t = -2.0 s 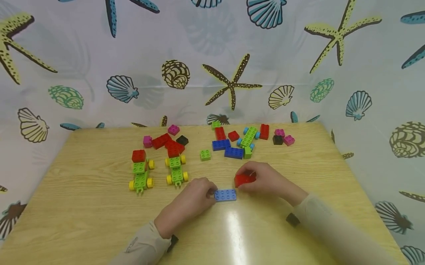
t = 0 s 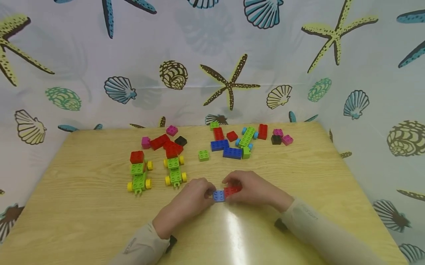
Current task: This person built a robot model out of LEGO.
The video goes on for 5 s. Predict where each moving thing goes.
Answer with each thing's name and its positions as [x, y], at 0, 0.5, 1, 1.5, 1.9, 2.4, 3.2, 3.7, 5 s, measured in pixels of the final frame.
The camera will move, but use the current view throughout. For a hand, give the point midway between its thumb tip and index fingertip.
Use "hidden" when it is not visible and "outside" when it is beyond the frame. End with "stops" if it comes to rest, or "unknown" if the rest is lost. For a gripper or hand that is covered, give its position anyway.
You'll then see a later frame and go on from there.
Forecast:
long red LEGO brick: [159, 142] [159, 142] [159, 142] [159, 142] [159, 142] [159, 142] [162, 142] [163, 142] [151, 134]
left hand: [204, 190] [204, 190] [201, 187] [138, 131] [144, 137] [141, 140] [152, 139] [154, 140] [143, 136]

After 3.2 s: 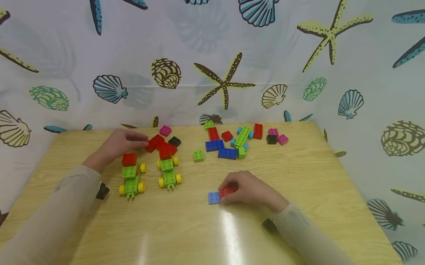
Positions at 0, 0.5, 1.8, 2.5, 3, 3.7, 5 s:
long red LEGO brick: [155, 143] [155, 142] [144, 134] [179, 162] [207, 193] [208, 199] [208, 199]
left hand: [145, 140] [147, 141] [135, 136] [166, 161] [191, 188] [195, 194] [193, 193]

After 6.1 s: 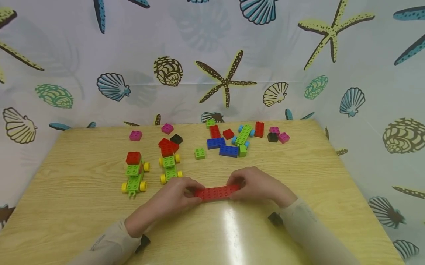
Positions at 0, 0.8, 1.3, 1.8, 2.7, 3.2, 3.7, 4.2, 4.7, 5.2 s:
light blue flat LEGO plate: hidden hidden hidden hidden [178, 165] [152, 157] [150, 157] [150, 159] [148, 158] [147, 155]
long red LEGO brick: [229, 191] [227, 187] [227, 187] [227, 187] [190, 156] [165, 148] [160, 147] [160, 150] [158, 149] [156, 146]
long red LEGO brick: [207, 194] [205, 190] [205, 190] [205, 190] [165, 158] [139, 150] [136, 151] [136, 153] [134, 153] [133, 152]
left hand: [194, 189] [191, 184] [190, 185] [190, 185] [152, 157] [130, 149] [127, 149] [127, 152] stops
right hand: [217, 186] [219, 181] [218, 182] [218, 183] [186, 156] [162, 147] [156, 146] [157, 149] [155, 148] [152, 143]

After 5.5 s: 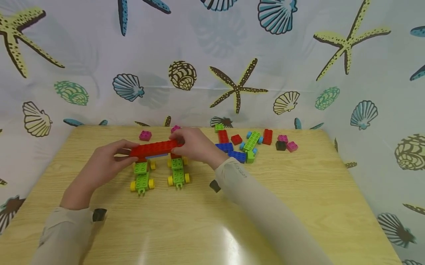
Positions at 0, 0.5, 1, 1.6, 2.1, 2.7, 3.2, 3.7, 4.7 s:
light blue flat LEGO plate: [157, 156] [159, 157] [159, 157] [160, 159] [161, 158] [160, 158] [160, 160] [174, 165] [219, 172]
long red LEGO brick: [167, 146] [169, 148] [169, 148] [169, 150] [170, 150] [170, 150] [170, 151] [184, 157] [229, 164]
long red LEGO brick: [143, 151] [146, 151] [146, 151] [146, 152] [147, 151] [147, 152] [146, 152] [161, 159] [208, 165]
green LEGO car with yellow wheels: [141, 174] [144, 174] [144, 175] [144, 175] [144, 175] [144, 175] [144, 176] [158, 181] [202, 187]
green LEGO car with yellow wheels: [178, 170] [178, 170] [178, 170] [178, 170] [178, 170] [178, 170] [177, 172] [192, 178] [236, 186]
left hand: [135, 151] [138, 151] [138, 151] [138, 151] [139, 149] [140, 150] [140, 150] [150, 155] [193, 160]
right hand: [164, 144] [168, 145] [168, 145] [168, 147] [168, 145] [168, 146] [168, 147] [181, 152] [223, 159]

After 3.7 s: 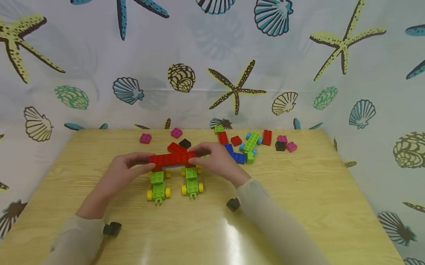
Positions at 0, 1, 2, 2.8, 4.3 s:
light blue flat LEGO plate: [174, 167] [219, 173] [224, 173] stops
long red LEGO brick: [184, 158] [229, 165] [234, 165] stops
long red LEGO brick: [161, 160] [208, 166] [212, 165] stops
green LEGO car with yellow wheels: [158, 183] [202, 189] [207, 187] stops
green LEGO car with yellow wheels: [192, 180] [236, 187] [239, 187] stops
left hand: [150, 157] [192, 161] [196, 161] stops
right hand: [181, 154] [223, 160] [228, 160] [227, 159] [260, 147]

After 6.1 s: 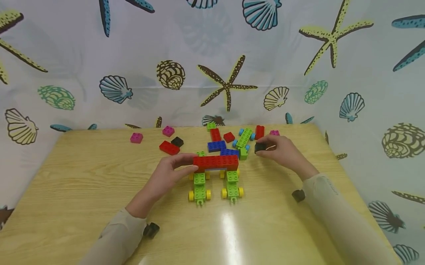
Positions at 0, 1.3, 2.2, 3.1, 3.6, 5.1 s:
small black LEGO brick: [260, 148] [241, 154] [239, 155] stops
right hand: [241, 147] [224, 154] [222, 154] [221, 155] [213, 158] [213, 159]

